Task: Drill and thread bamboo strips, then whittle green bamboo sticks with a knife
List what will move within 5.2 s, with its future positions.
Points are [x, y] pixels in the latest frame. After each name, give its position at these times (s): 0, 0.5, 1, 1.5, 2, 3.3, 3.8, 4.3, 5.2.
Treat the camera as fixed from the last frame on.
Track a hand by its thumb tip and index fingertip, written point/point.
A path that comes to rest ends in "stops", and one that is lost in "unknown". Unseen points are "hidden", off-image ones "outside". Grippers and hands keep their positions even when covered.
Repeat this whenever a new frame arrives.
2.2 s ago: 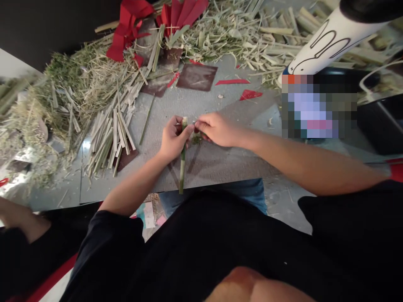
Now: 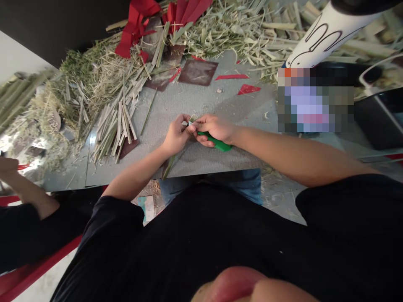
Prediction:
green utility knife: [212, 139] [215, 139] [216, 139] [210, 140] [217, 138] [216, 139] [216, 139] [215, 130] [212, 139]
right hand: [184, 125]/[195, 133] [187, 129]/[196, 135] [189, 129]/[196, 134] [186, 123]/[195, 132] [189, 127]/[195, 134] [188, 129]/[196, 134] [186, 126]/[194, 133] [191, 116]/[199, 125] [188, 125]/[195, 132]

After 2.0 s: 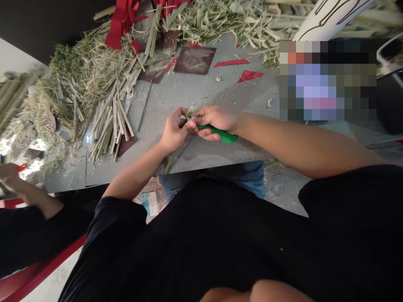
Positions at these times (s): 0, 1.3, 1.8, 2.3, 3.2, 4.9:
green utility knife: [216, 131] [215, 132] [215, 131] [214, 122] [210, 132] [212, 133]
left hand: [197, 122]/[188, 118] [199, 122]/[188, 117] [197, 120]/[186, 119] [198, 118]/[182, 116] [196, 118]/[179, 118] [196, 119]/[179, 119]
right hand: [187, 121]/[193, 127] [185, 123]/[194, 127] [183, 120]/[191, 127] [188, 109]/[196, 118] [185, 119]/[193, 126] [182, 119]/[192, 126]

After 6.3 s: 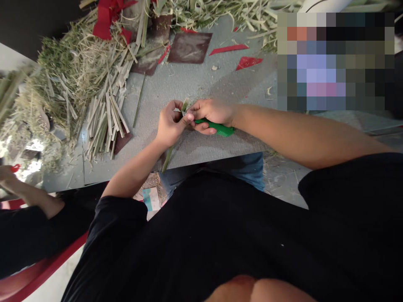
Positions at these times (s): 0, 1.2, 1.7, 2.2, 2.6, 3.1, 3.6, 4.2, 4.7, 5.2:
green utility knife: [212, 125] [212, 127] [215, 125] [210, 129] [213, 126] [209, 122] [212, 124] [209, 124] [211, 128] [207, 116]
left hand: [194, 116]/[181, 112] [189, 115]/[182, 112] [190, 121]/[182, 114] [190, 117]/[179, 114] [194, 124]/[180, 115] [193, 118]/[181, 115] [199, 129]/[178, 120] [194, 119]/[179, 118] [198, 133]/[180, 120] [200, 124]/[192, 117]
right hand: [182, 120]/[191, 122] [178, 111]/[194, 123] [180, 119]/[194, 127] [175, 113]/[194, 124] [179, 119]/[194, 127] [179, 111]/[192, 122] [184, 120]/[198, 128] [178, 110]/[192, 123] [184, 122]/[196, 131] [176, 99]/[193, 112]

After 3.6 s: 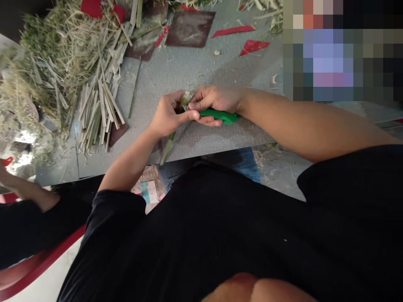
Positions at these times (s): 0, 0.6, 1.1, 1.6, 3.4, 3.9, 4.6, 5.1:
green utility knife: [213, 113] [210, 113] [212, 117] [208, 104] [209, 112] stops
green bamboo stick: [174, 128] [173, 128] [174, 129] [176, 127] [175, 121] stops
left hand: [199, 119]/[177, 110] [194, 108]/[177, 108] [198, 123]/[179, 110] [200, 114]/[191, 107] [194, 103]/[180, 102] [195, 106]/[182, 100] [200, 110]/[181, 99] [200, 108]/[183, 104]
right hand: [183, 110]/[198, 118] [177, 97]/[191, 113] [183, 110]/[195, 121] [175, 84]/[193, 100] [176, 87]/[193, 105] [176, 90]/[192, 106] [180, 102]/[196, 111] [178, 101]/[195, 112]

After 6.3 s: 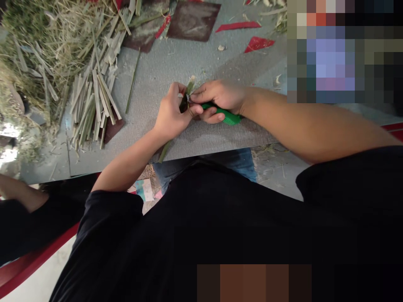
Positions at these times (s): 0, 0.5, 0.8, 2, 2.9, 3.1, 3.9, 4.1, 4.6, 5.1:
green utility knife: [217, 109] [214, 109] [217, 108] [213, 106] [214, 105] [215, 106] [219, 101] [220, 92] [217, 85] [213, 93]
green bamboo stick: [176, 118] [176, 117] [177, 118] [174, 117] [174, 118] [176, 118] [178, 116] [178, 116] [180, 110] [176, 109]
left hand: [203, 104]/[184, 99] [200, 100]/[182, 97] [202, 103]/[183, 98] [196, 101]/[182, 102] [199, 97]/[181, 102] [204, 105]/[181, 102] unknown
right hand: [182, 93]/[197, 107] [180, 89]/[195, 103] [183, 96]/[195, 107] [179, 87]/[192, 104] [180, 83]/[196, 101] [182, 92]/[198, 106] [183, 90]/[197, 107] [189, 68]/[198, 88] [188, 72]/[196, 77] [191, 68]/[193, 85]

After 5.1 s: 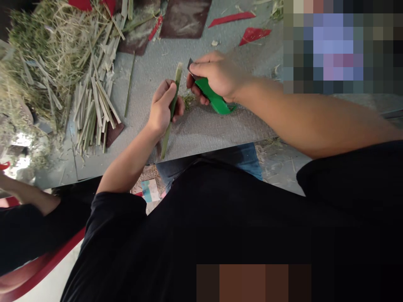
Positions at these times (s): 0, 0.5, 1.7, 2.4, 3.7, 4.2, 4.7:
green utility knife: [208, 91] [211, 103] [209, 105] stops
green bamboo stick: [172, 110] [172, 113] [171, 118] stops
left hand: [171, 75]/[176, 92] [188, 95]/[178, 96] [193, 107]/[181, 99] [192, 105]/[180, 98] [194, 108]/[179, 98] unknown
right hand: [184, 68]/[188, 84] [181, 95]/[191, 105] [178, 95]/[191, 106] [173, 93]/[190, 106] stops

